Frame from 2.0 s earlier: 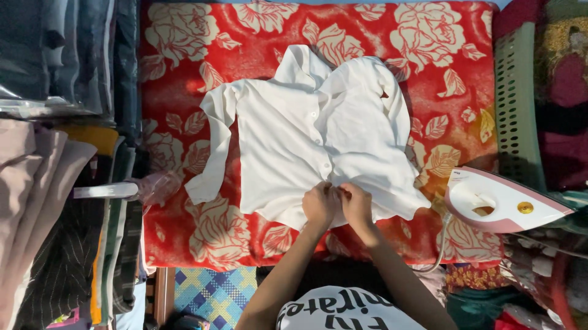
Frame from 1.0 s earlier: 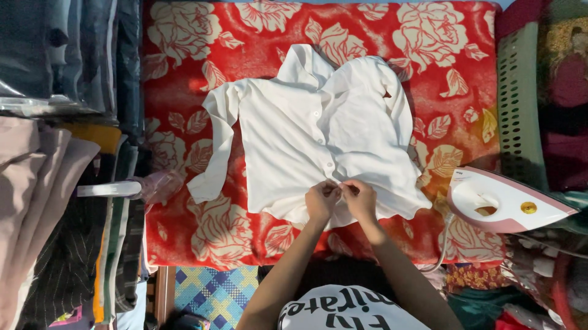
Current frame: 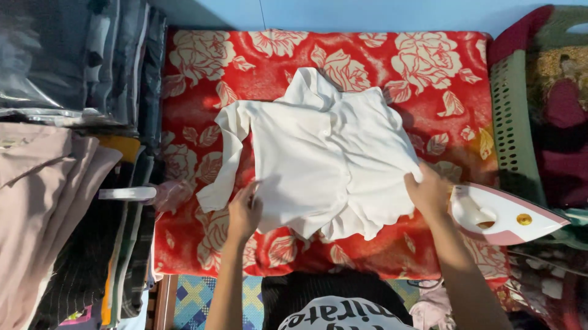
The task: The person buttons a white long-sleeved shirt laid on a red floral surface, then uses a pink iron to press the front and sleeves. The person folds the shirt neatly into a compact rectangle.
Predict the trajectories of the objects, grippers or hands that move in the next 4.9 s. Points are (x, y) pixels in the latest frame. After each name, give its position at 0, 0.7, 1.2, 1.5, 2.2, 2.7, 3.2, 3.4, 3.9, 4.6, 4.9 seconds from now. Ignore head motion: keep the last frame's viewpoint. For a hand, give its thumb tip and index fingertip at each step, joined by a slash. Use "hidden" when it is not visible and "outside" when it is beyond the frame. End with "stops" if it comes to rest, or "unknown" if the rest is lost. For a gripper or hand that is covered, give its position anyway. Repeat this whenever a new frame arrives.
white long-sleeved shirt: (329, 158) (327, 192) (326, 197) (326, 196) (327, 202) (329, 200) (329, 198) (329, 200) (327, 189) (336, 183) (340, 169)
left hand: (259, 201)/(260, 182) (308, 100)/(309, 114) (298, 125)/(291, 127) (281, 131)/(289, 129) (282, 132)/(292, 134) (278, 138)/(294, 137) (315, 148)/(303, 124) (309, 155)/(300, 129) (281, 137)/(261, 119) (255, 107)/(257, 107) (228, 72)/(232, 77)
right hand: (408, 176)/(415, 167) (319, 113)/(338, 103) (344, 118)/(351, 115) (351, 122)/(351, 122) (345, 149)/(348, 146) (348, 142)/(353, 131) (339, 139)/(344, 123) (346, 135)/(342, 127) (367, 125)/(374, 113) (416, 107)/(417, 103) (468, 111)/(471, 98)

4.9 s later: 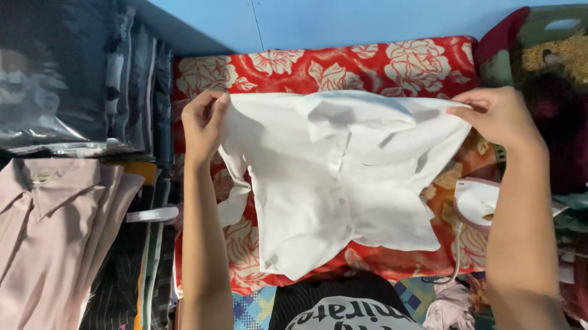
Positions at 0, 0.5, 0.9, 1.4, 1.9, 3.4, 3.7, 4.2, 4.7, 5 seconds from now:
white long-sleeved shirt: (338, 179) (349, 202) (332, 164) (326, 130) (326, 135) (324, 164) (333, 162) (332, 162) (327, 160) (325, 162)
pink and white iron: (482, 204) (482, 204) (482, 204) (482, 204) (482, 204) (482, 204) (482, 204) (482, 204) (503, 212) (457, 159)
left hand: (225, 99)/(229, 103) (198, 174)/(204, 167) (242, 90)/(239, 87) (284, 158)/(252, 145) (251, 193)/(250, 205) (351, 138)/(348, 126) (348, 114)/(349, 98) (344, 143)/(344, 119) (305, 182)/(300, 161) (294, 189)/(284, 166)
right hand: (454, 114)/(457, 101) (559, 157)/(548, 151) (416, 81)/(423, 80) (393, 150)/(397, 141) (397, 193)/(416, 188) (449, 118)/(457, 105) (377, 96)/(376, 80) (371, 104)/(377, 86) (479, 215)/(519, 232) (462, 168)/(469, 165)

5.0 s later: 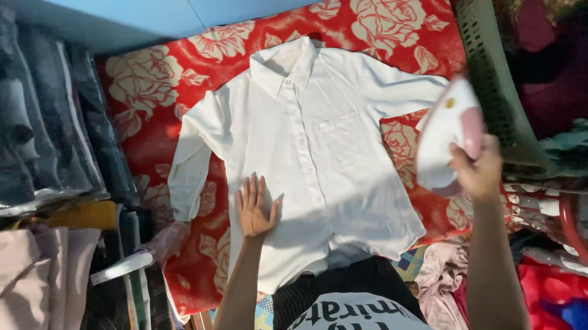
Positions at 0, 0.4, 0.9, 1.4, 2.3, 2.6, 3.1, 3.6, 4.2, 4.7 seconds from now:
pink and white iron: (450, 138) (341, 137) (325, 135) (326, 135) (337, 107) (342, 106) (343, 106) (373, 161) (337, 162) (267, 131)
left hand: (278, 199)/(261, 177) (280, 200)/(259, 178) (278, 200)/(257, 178) (279, 200)/(258, 178) (277, 201)/(256, 179) (280, 201)/(260, 178) (281, 203)/(260, 180) (281, 205)/(263, 182) (257, 200)/(232, 190) (213, 142)/(185, 145)
right hand: (456, 146)/(463, 140) (333, 118)/(350, 118) (317, 116)/(329, 125) (320, 122)/(333, 131) (330, 85)/(337, 93) (335, 83)/(343, 92) (336, 81)/(342, 89) (364, 145)/(378, 150) (331, 149)/(338, 156) (252, 110)/(256, 127)

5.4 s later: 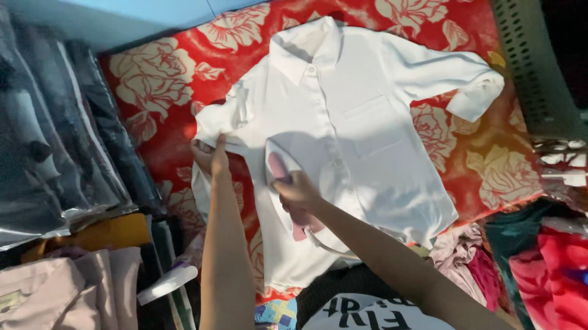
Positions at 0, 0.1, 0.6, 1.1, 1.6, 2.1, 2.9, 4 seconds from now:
white long-sleeved shirt: (335, 154) (334, 154) (330, 155) (330, 155) (326, 142) (343, 170) (447, 29) (331, 81)
pink and white iron: (290, 188) (297, 199) (405, 167) (482, 163) (489, 161) stops
left hand: (223, 132)/(197, 136) (224, 132)/(198, 135) (265, 173)/(239, 168) (254, 176)/(234, 175) (242, 76)/(227, 53) (244, 115)/(241, 106) outside (258, 169)/(242, 187)
right hand: (275, 185)/(278, 195) (284, 197)/(293, 205) (411, 169)/(418, 172) (483, 160)/(514, 133) (377, 34)/(384, 25) (445, 87)/(443, 82) outside (413, 145)/(418, 143)

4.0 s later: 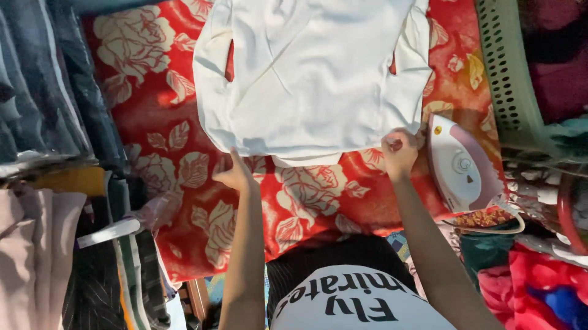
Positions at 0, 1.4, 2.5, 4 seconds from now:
pink and white iron: (461, 165) (324, 125) (265, 118) (468, 175)
left hand: (234, 149)/(218, 166) (222, 144)/(212, 144) (218, 149)/(216, 150) (234, 149)/(232, 154)
right hand: (383, 141)/(388, 138) (316, 130)/(336, 119) (256, 140)/(259, 124) (376, 146)/(385, 152)

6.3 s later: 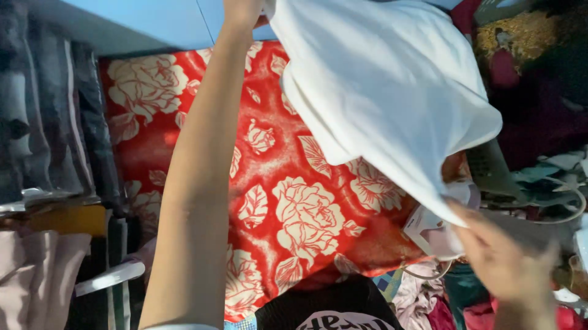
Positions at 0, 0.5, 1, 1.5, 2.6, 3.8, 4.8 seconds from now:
white long-sleeved shirt: (386, 96) (295, 123) (278, 132) (281, 137) (278, 113) (283, 134) (281, 137)
right hand: (470, 220)/(462, 202) (257, 250)/(250, 224) (307, 220)/(308, 217) (376, 176)/(374, 171) (386, 121)/(393, 118) (390, 154)/(402, 155) (375, 133)/(381, 135)

